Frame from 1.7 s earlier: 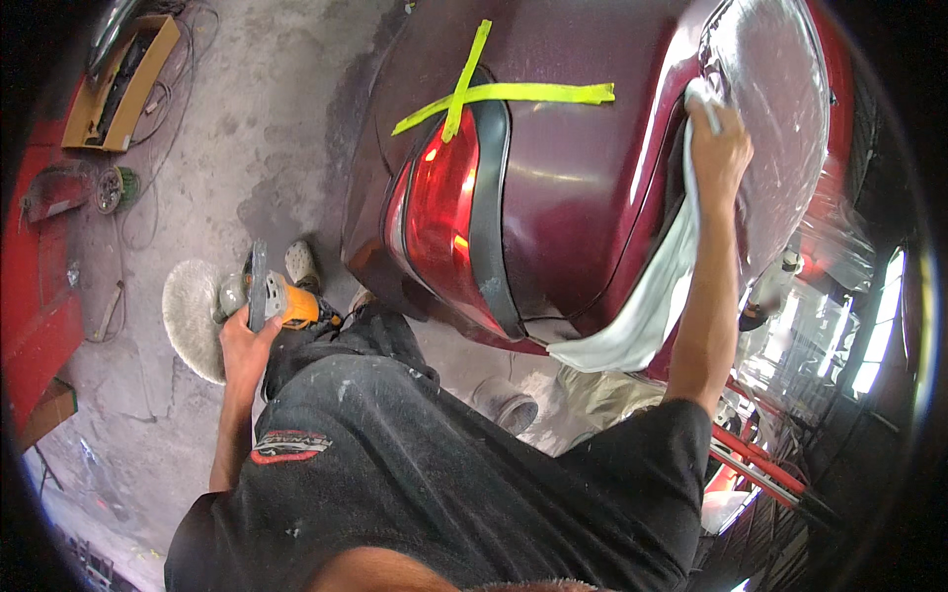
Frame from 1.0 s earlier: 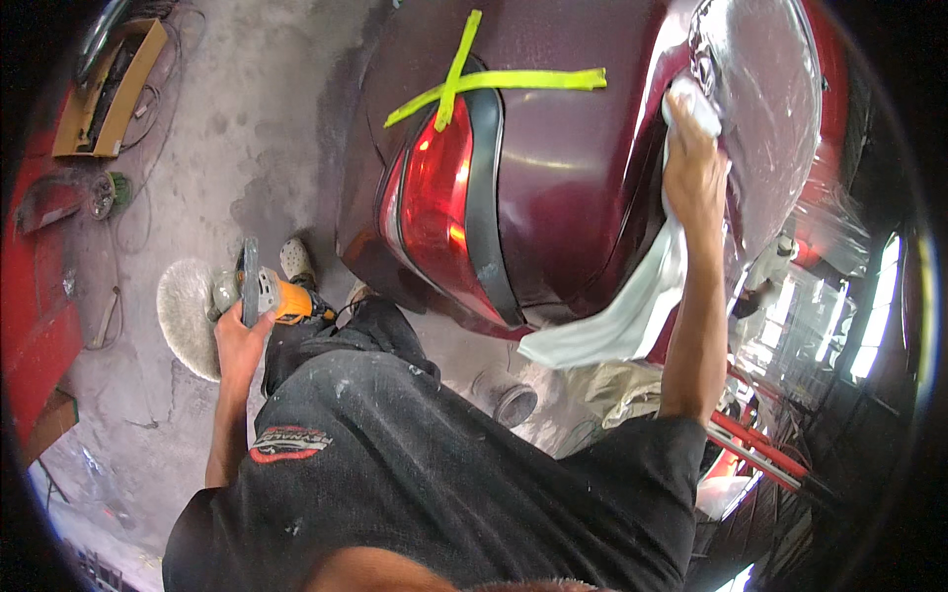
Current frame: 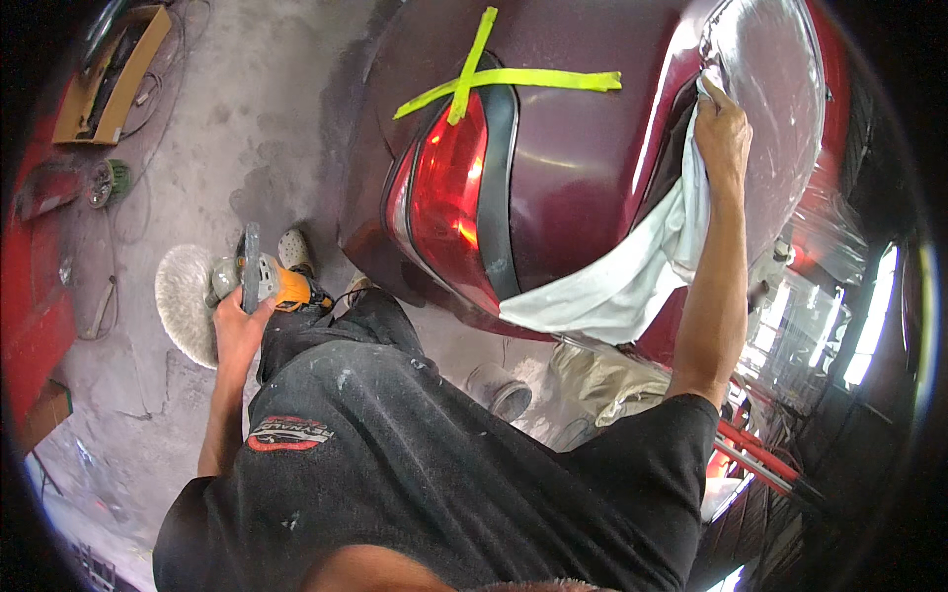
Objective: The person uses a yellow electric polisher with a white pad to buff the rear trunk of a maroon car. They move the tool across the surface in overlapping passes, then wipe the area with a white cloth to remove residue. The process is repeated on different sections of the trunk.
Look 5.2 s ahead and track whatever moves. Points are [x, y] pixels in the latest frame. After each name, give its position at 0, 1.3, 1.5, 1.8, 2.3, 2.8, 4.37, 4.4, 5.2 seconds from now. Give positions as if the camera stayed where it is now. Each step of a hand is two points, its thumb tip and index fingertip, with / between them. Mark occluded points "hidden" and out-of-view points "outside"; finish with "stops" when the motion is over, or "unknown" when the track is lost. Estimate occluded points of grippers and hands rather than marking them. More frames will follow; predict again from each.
yellow electric polisher with white pad: [273, 283] [271, 278] [267, 277] [271, 274] [270, 281] [271, 282] [359, 367] [359, 363] [386, 374]
white cloth: [640, 269] [625, 259] [621, 278] [627, 260] [592, 257] [581, 317] [417, 453] [415, 454] [460, 454]
left hand: [267, 303]/[261, 293] [267, 297]/[259, 283] [263, 294]/[256, 280] [266, 294]/[259, 282] [267, 297]/[261, 282] [265, 294]/[260, 280] [348, 341]/[335, 358] [349, 338]/[337, 355] [377, 356]/[376, 373]
right hand: [711, 101]/[709, 86] [731, 123]/[736, 116] [688, 167]/[689, 145] [698, 114]/[691, 87] [670, 116]/[668, 89] [634, 217]/[637, 175] [433, 459]/[432, 452] [432, 459]/[430, 451] [475, 460]/[474, 453]

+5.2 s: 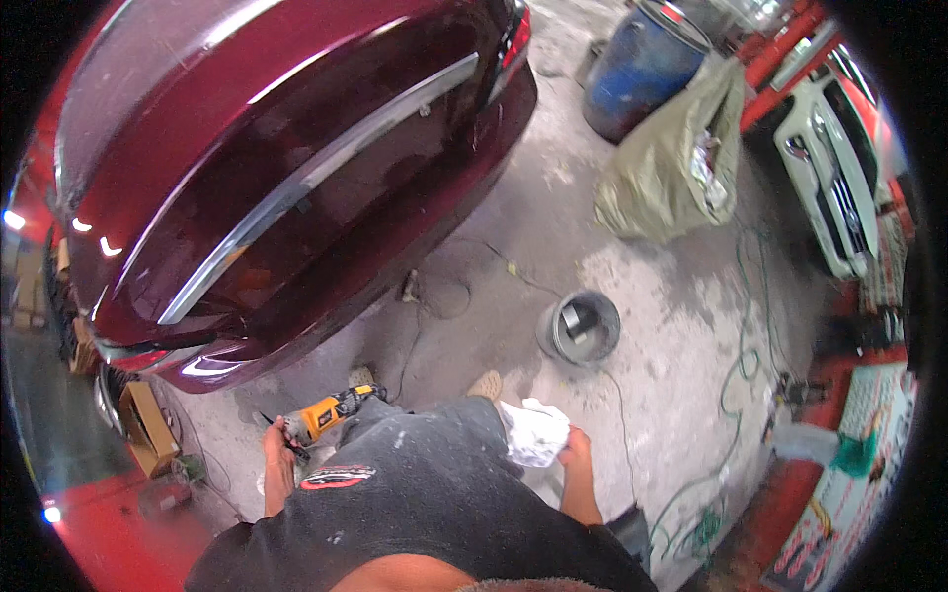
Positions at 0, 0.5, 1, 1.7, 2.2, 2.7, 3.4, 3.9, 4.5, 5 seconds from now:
yellow electric polisher with white pad: [307, 423] [373, 400] [426, 312] [516, 244] [542, 228] [564, 196] [563, 140] [580, 176] [597, 178] [601, 188]
white cloth: [535, 432] [612, 273] [623, 217] [633, 125] [642, 101] [642, 55] [709, 42] [682, 63] hidden hidden
left hand: [277, 416]/[282, 428] [337, 398]/[344, 406] [401, 311]/[411, 321] [496, 255]/[507, 256] [525, 231]/[537, 233] [555, 200]/[566, 203] [565, 161]/[571, 166] [572, 177]/[577, 180] [591, 183]/[598, 182] [595, 194]/[601, 195]
right hand: [564, 423]/[557, 417] [630, 261]/[624, 258] [617, 178]/[610, 181] [613, 104]/[608, 108] [653, 72]/[645, 75] [654, 43]/[648, 44] [727, 14]/[728, 16] [662, 21]/[662, 19] [618, 20]/[617, 19] [603, 22]/[602, 23]

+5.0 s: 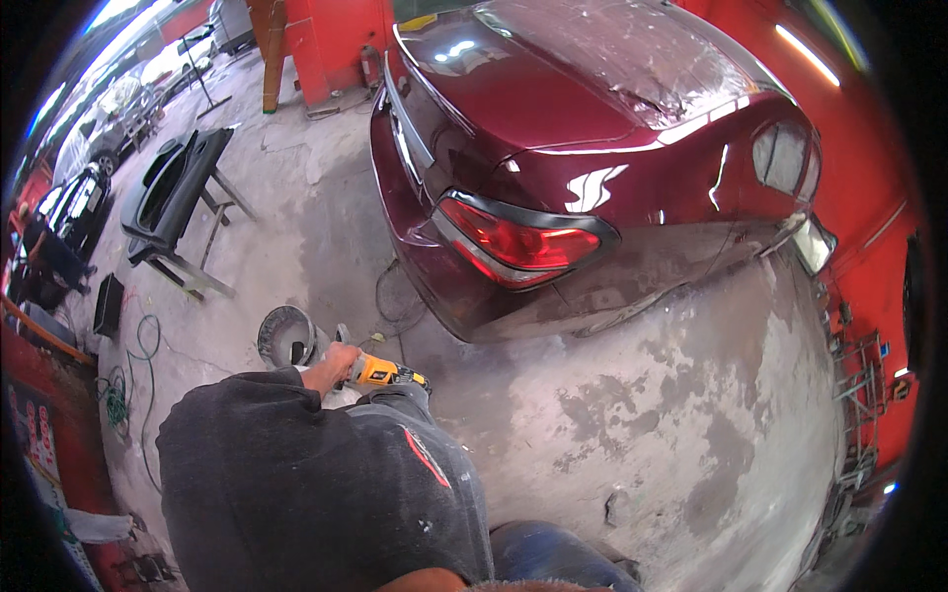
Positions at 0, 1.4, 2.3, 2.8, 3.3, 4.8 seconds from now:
yellow electric polisher with white pad: [364, 370] [342, 230] [290, 148] [305, 133] [336, 104] [365, 65]
left hand: [359, 353]/[355, 359] [343, 229]/[339, 233] [291, 148]/[291, 152] [304, 133]/[303, 138] [330, 104]/[328, 109] [359, 64]/[360, 68]
right hand: [638, 531]/[643, 539] [479, 215]/[454, 241] [391, 78]/[370, 96] [425, 7]/[432, 20] [469, 19]/[485, 14] [477, 12]/[489, 18]

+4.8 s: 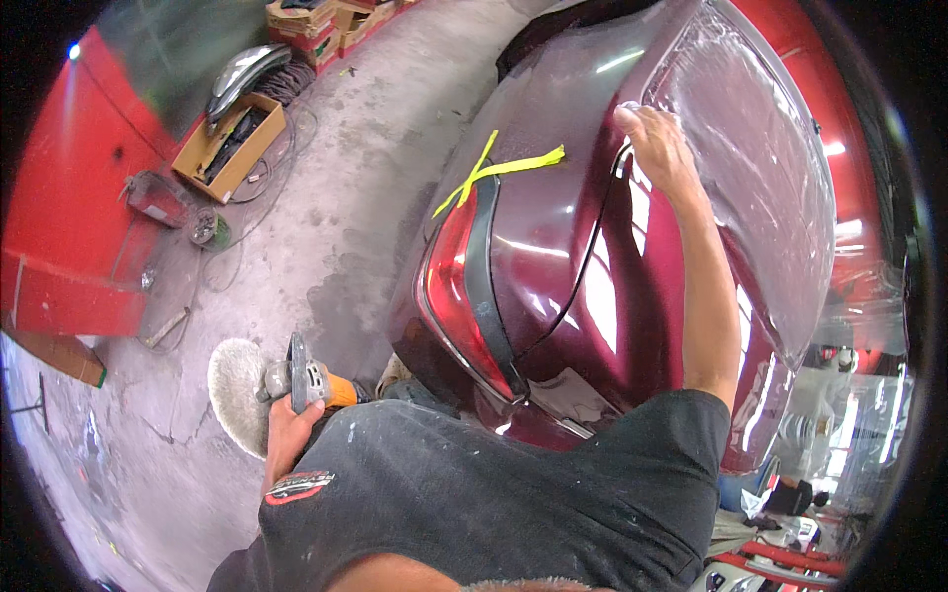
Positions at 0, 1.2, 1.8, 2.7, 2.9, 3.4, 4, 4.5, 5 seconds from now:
yellow electric polisher with white pad: [318, 385] [287, 296] [351, 373] [528, 519] outside [659, 582] [712, 329] [742, 312] [739, 267]
left hand: [320, 406]/[317, 398] [207, 333]/[191, 287] [271, 400]/[269, 372] [506, 582]/[591, 484] outside [722, 551]/[741, 529] [737, 271]/[739, 265] [748, 249]/[764, 245] [735, 203]/[735, 200]
right hand: [618, 120]/[621, 118] [400, 180]/[408, 160] [377, 378]/[378, 359] [394, 523]/[517, 514] [460, 581]/[559, 586] outside [564, 460]/[639, 445] [613, 479]/[689, 454] [635, 428]/[699, 397]

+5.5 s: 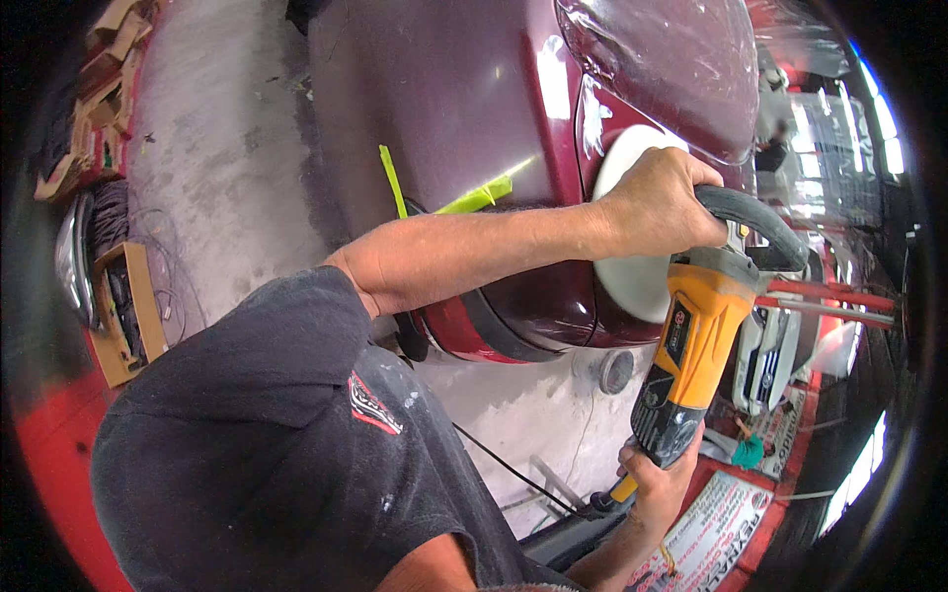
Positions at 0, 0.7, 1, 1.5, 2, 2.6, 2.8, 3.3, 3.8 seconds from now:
yellow electric polisher with white pad: [711, 289] [717, 272] [723, 255] [720, 296] [725, 230] [717, 300] [725, 253] [733, 269] [720, 305]
left hand: [714, 230]/[716, 228] [708, 214]/[713, 204] [713, 187]/[712, 174] [721, 241]/[729, 229] [724, 175]/[723, 154] [712, 243]/[723, 233] [720, 196]/[723, 179] [738, 219]/[735, 204] [719, 264]/[726, 241]
right hand: [629, 455]/[676, 403] [638, 458]/[691, 405] [641, 446]/[697, 393] [631, 475]/[682, 429] [633, 446]/[694, 395] [621, 483]/[678, 439] [646, 456]/[698, 405] [660, 453]/[702, 409] [633, 489]/[687, 440]

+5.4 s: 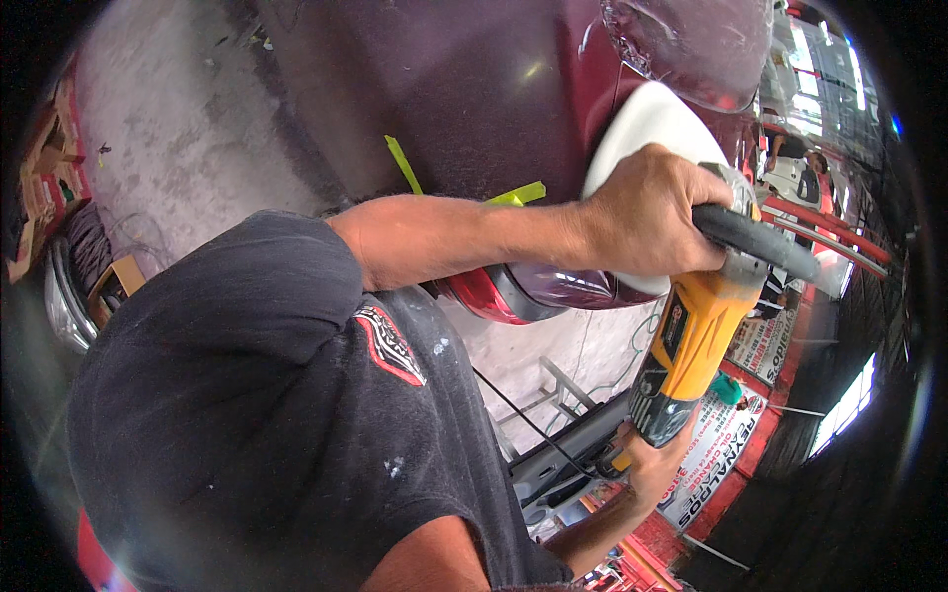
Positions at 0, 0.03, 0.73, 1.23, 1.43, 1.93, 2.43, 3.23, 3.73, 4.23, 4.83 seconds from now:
yellow electric polisher with white pad: [717, 284] [723, 269] [733, 270] [736, 255] [748, 201] [725, 276] [732, 246] [719, 300] [749, 230] [742, 252] [730, 241]
left hand: [722, 254]/[709, 232] [727, 249]/[712, 223] [735, 239]/[750, 217] [735, 216]/[737, 203] [747, 153]/[743, 129] [703, 230]/[694, 222] [708, 190]/[709, 178] [700, 275]/[696, 270] [728, 189]/[728, 180] [749, 212]/[758, 201] [743, 198]/[739, 187]
right hand: [635, 431]/[680, 380] [638, 430]/[683, 376] [653, 424]/[688, 373] [660, 415]/[701, 366] [678, 372]/[721, 324] [635, 410]/[697, 369] [655, 386]/[713, 338] [641, 414]/[692, 371] [675, 376]/[728, 327] [680, 396]/[710, 359] [683, 404]/[704, 354]

